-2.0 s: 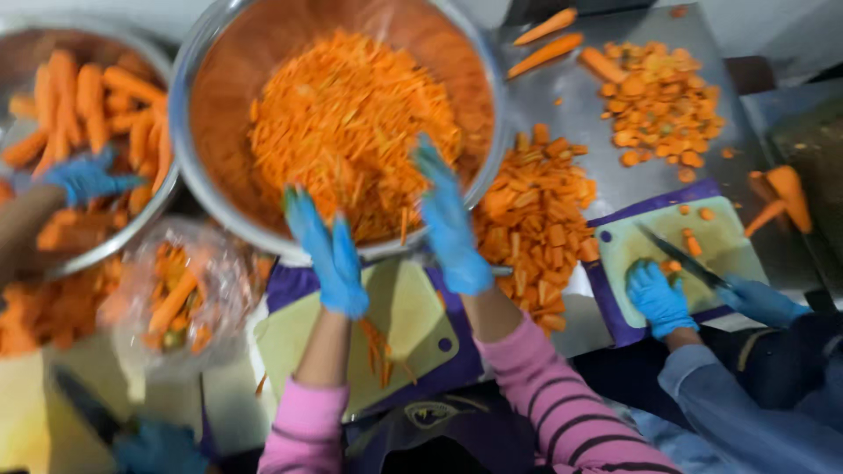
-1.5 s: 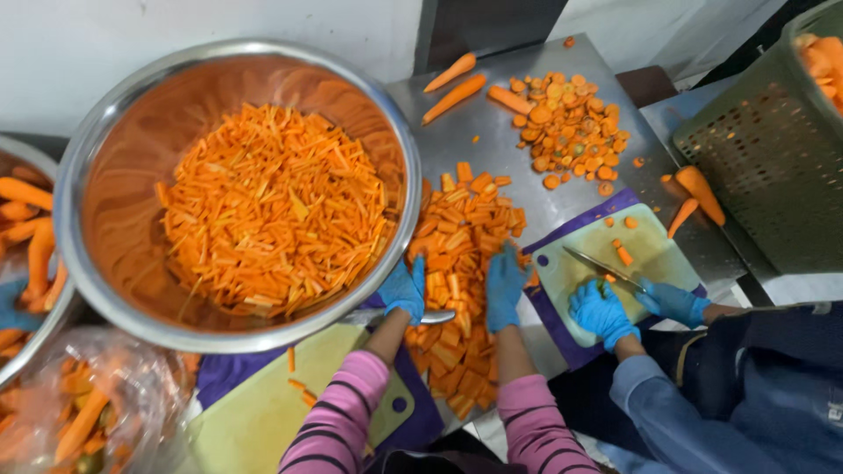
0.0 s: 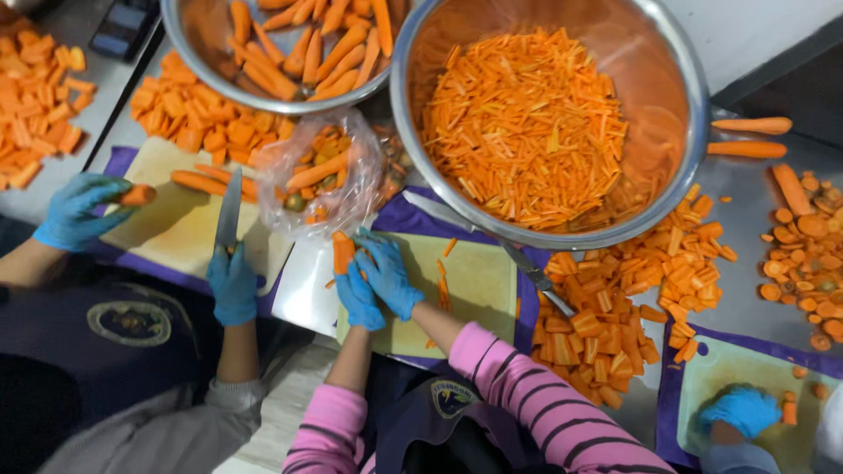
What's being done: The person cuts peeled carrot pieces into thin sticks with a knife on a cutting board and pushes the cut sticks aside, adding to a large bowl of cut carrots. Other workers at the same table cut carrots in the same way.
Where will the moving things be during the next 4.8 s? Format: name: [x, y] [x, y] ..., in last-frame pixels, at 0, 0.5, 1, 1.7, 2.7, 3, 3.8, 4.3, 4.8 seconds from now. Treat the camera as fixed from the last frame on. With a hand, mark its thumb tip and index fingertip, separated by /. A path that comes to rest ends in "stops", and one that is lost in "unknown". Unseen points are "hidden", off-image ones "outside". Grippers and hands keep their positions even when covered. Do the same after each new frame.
small kitchen knife: [533, 274] [533, 274] [533, 274] [533, 274] [541, 272] [459, 302] [453, 296] [437, 291] [439, 291]
handful of flat carrot pieces: [344, 252] [361, 267] stops
flat carrot slice: hidden hidden hidden hidden [456, 299] [434, 323] hidden hidden hidden
left hand: [354, 256]/[353, 241] [353, 262]/[341, 257] [378, 314]/[378, 287] [394, 329]/[404, 307] [459, 309]/[458, 283] [440, 336]/[431, 308] [453, 314]/[450, 300] [438, 313]/[440, 302] [429, 313]/[436, 300]
right hand: [355, 252]/[353, 233] [423, 341]/[411, 322] [449, 333]/[440, 317] [450, 331]/[446, 328] [549, 294]/[549, 274] [476, 333]/[477, 318] [476, 334]/[458, 295] [463, 321]/[441, 287] [453, 322]/[436, 289]

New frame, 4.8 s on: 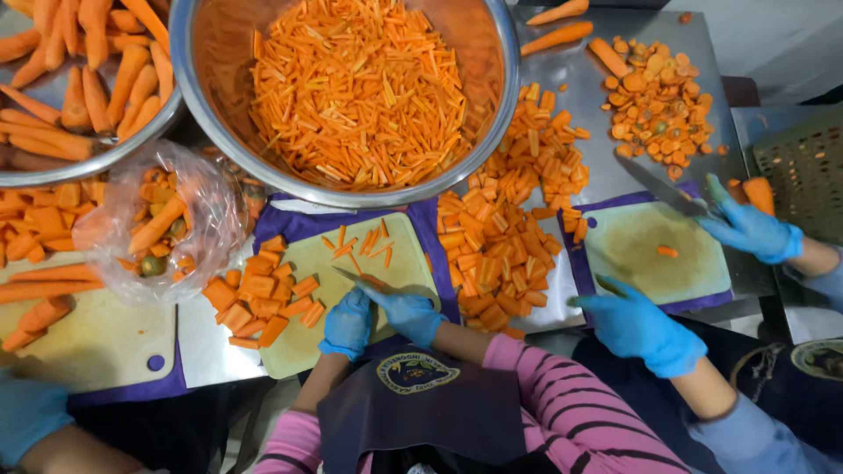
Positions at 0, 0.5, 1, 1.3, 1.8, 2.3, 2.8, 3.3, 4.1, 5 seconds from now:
small kitchen knife: [358, 280] [363, 278] [368, 280] [370, 274] [376, 261] [389, 259] [394, 257] [390, 274] [380, 272] [385, 267]
flat carrot slice: hidden hidden hidden hidden [340, 288] [332, 278] [399, 277] [401, 289] [403, 292] hidden
left hand: [365, 303]/[366, 287] [377, 299]/[374, 294] [379, 305]/[379, 294] [386, 294]/[387, 287] [394, 276]/[394, 267] [351, 299]/[347, 281] [393, 274]/[392, 266] [393, 292]/[393, 282] [393, 297]/[397, 283] [373, 295]/[373, 281]
right hand: [390, 301]/[359, 278] [401, 308]/[369, 280] [403, 305]/[375, 280] [405, 295]/[382, 272] [412, 275]/[385, 247] [419, 273]/[395, 245] [418, 271]/[397, 240] [424, 302]/[399, 270] [414, 300]/[392, 271] [417, 295]/[399, 267]

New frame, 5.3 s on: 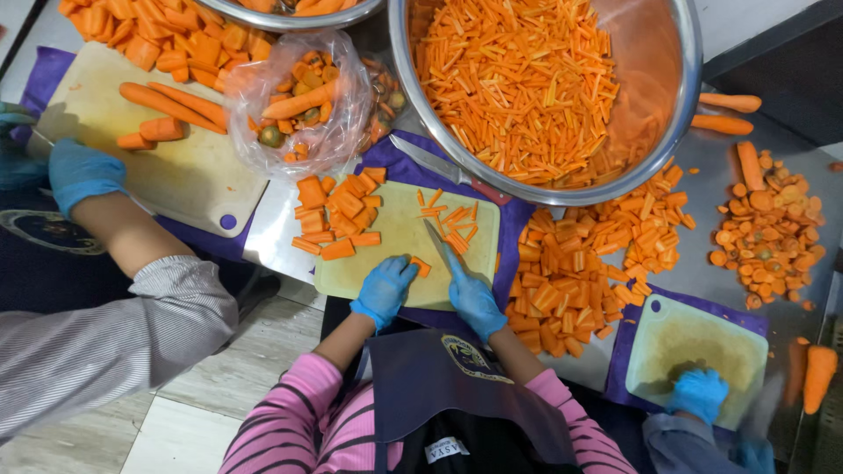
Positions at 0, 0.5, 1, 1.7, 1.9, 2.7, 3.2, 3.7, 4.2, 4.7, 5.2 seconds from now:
small kitchen knife: [440, 246] [421, 251] [417, 249] [418, 249] [421, 244] [447, 231] [451, 237] [445, 244] [433, 249] [434, 256] [428, 260]
flat carrot slice: [420, 267] hidden hidden hidden hidden hidden [443, 264] [451, 274] hidden hidden hidden
left hand: [407, 281]/[416, 266] [426, 272]/[423, 264] [421, 269]/[421, 261] [425, 270]/[429, 263] [431, 262]/[441, 257] [439, 256]/[441, 249] [431, 268]/[436, 259] [442, 278]/[448, 268] [442, 282]/[441, 277] [437, 278]/[438, 270] [354, 273]/[364, 250]
right hand: [453, 282]/[453, 246] [451, 278]/[429, 245] [441, 283]/[420, 250] [447, 282]/[429, 253] [451, 268]/[434, 239] [468, 261]/[460, 228] [470, 268]/[461, 233] [466, 281]/[460, 245] [457, 289]/[443, 257] [452, 290]/[438, 257] [455, 291]/[443, 264]

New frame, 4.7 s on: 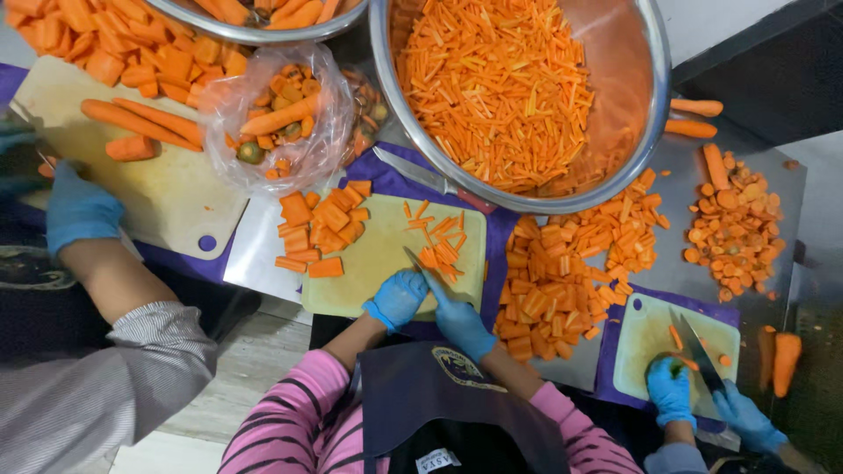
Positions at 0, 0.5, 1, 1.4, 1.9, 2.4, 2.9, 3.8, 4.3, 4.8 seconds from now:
flat carrot slice: [325, 267] [325, 265] [347, 264] [415, 275] hidden hidden hidden hidden hidden hidden
left hand: [424, 288]/[425, 280] [340, 288]/[349, 264] [337, 278]/[343, 261] [401, 271]/[409, 258] [417, 290]/[415, 282] [414, 290]/[414, 285] [411, 294]/[415, 288] [415, 301]/[421, 283] [417, 281]/[413, 276] [413, 285]/[415, 278]
right hand: [440, 300]/[425, 267] [443, 301]/[430, 274] [440, 302]/[440, 295] [451, 293]/[452, 280] [434, 302]/[420, 272] [425, 303]/[419, 266] [431, 309]/[422, 278] [438, 292]/[427, 258] [436, 299]/[426, 265] [427, 293]/[413, 266]

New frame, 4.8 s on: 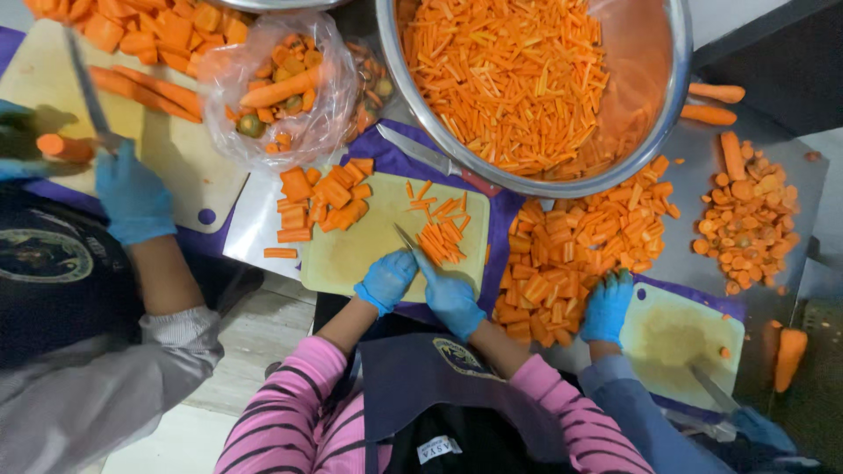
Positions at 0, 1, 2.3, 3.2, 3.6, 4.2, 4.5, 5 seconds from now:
small kitchen knife: [411, 245] [414, 241] [424, 242] [424, 232] [420, 227] [443, 227] [463, 241] [428, 248]
left hand: [414, 267]/[417, 260] [407, 256]/[405, 247] [427, 262]/[422, 256] [427, 260]/[426, 256] [430, 255]/[429, 254] [432, 252]/[433, 244] [430, 267]/[432, 251] [422, 267]/[421, 256]
right hand: [428, 275]/[414, 248] [435, 273]/[424, 243] [438, 286]/[432, 246] [441, 271]/[434, 235] [437, 264]/[424, 229] [453, 252]/[440, 225] [471, 272]/[473, 241] [451, 290]/[444, 255]

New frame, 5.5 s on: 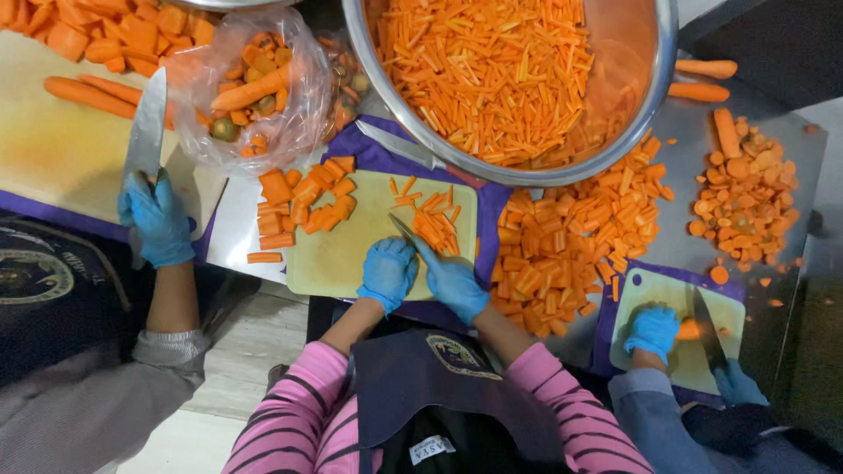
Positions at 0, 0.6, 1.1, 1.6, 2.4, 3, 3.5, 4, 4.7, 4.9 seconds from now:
small kitchen knife: [408, 236] [425, 243] [418, 248] [424, 253] [416, 242] [407, 236] [407, 244] [403, 243] [399, 228] [400, 230]
flat carrot slice: hidden hidden hidden hidden [310, 205] [405, 254] hidden hidden hidden hidden
left hand: [417, 262]/[415, 252] [415, 265]/[415, 252] [421, 261]/[416, 253] [421, 264]/[417, 257] [327, 230]/[329, 210] [399, 268]/[403, 257] [401, 259]/[400, 250] [398, 262]/[399, 255] [407, 254]/[401, 245] [404, 252]/[400, 244]
right hand: [430, 274]/[419, 239] [451, 285]/[440, 247] [448, 285]/[432, 251] [440, 291]/[429, 258] [437, 279]/[426, 245] [433, 269]/[422, 236] [429, 280]/[418, 249] [425, 271]/[409, 241] [418, 263]/[404, 228] [414, 259]/[403, 221]

